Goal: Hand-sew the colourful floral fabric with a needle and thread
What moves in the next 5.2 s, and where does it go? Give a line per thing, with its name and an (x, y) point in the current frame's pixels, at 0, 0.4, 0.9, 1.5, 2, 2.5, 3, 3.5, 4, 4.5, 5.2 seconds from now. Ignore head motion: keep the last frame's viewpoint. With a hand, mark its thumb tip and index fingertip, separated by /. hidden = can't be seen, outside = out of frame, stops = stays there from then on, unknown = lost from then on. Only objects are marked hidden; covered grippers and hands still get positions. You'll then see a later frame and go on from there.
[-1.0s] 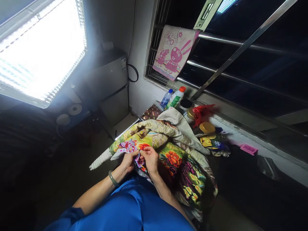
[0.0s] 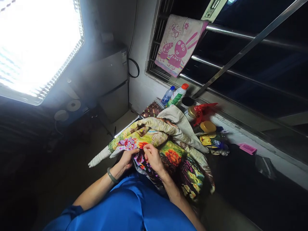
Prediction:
sewing needle with thread: (143, 148) (140, 150) (141, 149) (141, 150) (141, 149) (141, 149) (141, 149) (140, 148) (137, 151) (138, 151) (141, 142)
left hand: (141, 150)/(138, 146) (140, 150)/(137, 147) (140, 149)/(136, 147) (139, 150)/(137, 147) (139, 151)/(135, 150) (137, 150)/(134, 153) (139, 150)/(136, 147) (139, 150)/(135, 147) (140, 143)/(137, 148) (140, 147)/(137, 149) (143, 150)/(139, 145)
right hand: (142, 147)/(143, 150) (140, 150)/(139, 152) (142, 150)/(139, 151) (142, 150)/(138, 150) (134, 147)/(131, 149) (133, 152)/(130, 154) (142, 150)/(137, 150) (142, 150)/(138, 149) (137, 150)/(139, 153) (137, 149)/(138, 153) (138, 141)/(141, 143)

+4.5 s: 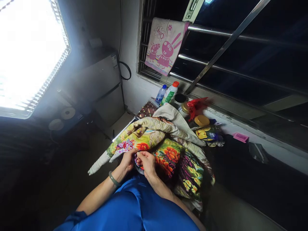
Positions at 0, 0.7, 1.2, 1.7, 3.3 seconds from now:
sewing needle with thread: (137, 153) (140, 144) (139, 145) (139, 145) (141, 147)
right hand: (136, 151)/(137, 155) (136, 142)/(140, 145) (137, 143)/(141, 145) (138, 145)/(139, 145) (139, 144)/(142, 148)

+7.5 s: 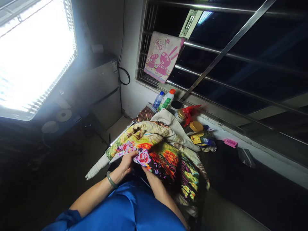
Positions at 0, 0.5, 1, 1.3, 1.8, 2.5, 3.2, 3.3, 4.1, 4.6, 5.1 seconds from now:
sewing needle with thread: hidden hidden (136, 149) (135, 145) (148, 139) (149, 140) (140, 144) (140, 144) (141, 143) (143, 142) (139, 152)
left hand: (139, 152)/(136, 147) (138, 150)/(135, 147) (134, 155)/(130, 153) (134, 149)/(132, 148) (136, 149)/(133, 146) (137, 153)/(135, 149) (134, 158)/(132, 152) (134, 159)/(132, 154) (138, 161)/(136, 153) (139, 157)/(136, 153) (139, 154)/(135, 154)

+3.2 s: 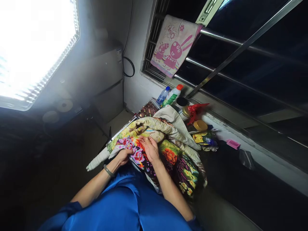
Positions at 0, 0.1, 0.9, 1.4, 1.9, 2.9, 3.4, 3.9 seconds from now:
sewing needle with thread: (141, 140) (142, 139) (143, 139) (145, 138) (140, 148) (138, 148) (135, 155) (138, 150)
left hand: (134, 153)/(133, 147) (135, 154)/(133, 148) (138, 156)/(137, 148) (140, 152)/(137, 148) (140, 149)/(136, 149) stops
right hand: (145, 137)/(146, 139) (146, 137)/(146, 139) (147, 137)/(146, 138) (145, 137)/(146, 140) (138, 146)/(139, 150) (138, 147)/(137, 152) (135, 155)/(132, 159) (138, 149)/(134, 151)

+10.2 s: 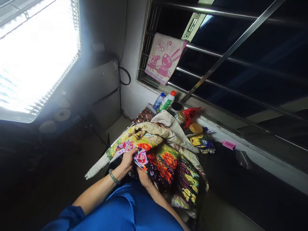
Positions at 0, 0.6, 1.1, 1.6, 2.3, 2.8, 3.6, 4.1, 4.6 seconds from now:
sewing needle with thread: hidden (136, 150) (145, 141) (139, 152) stops

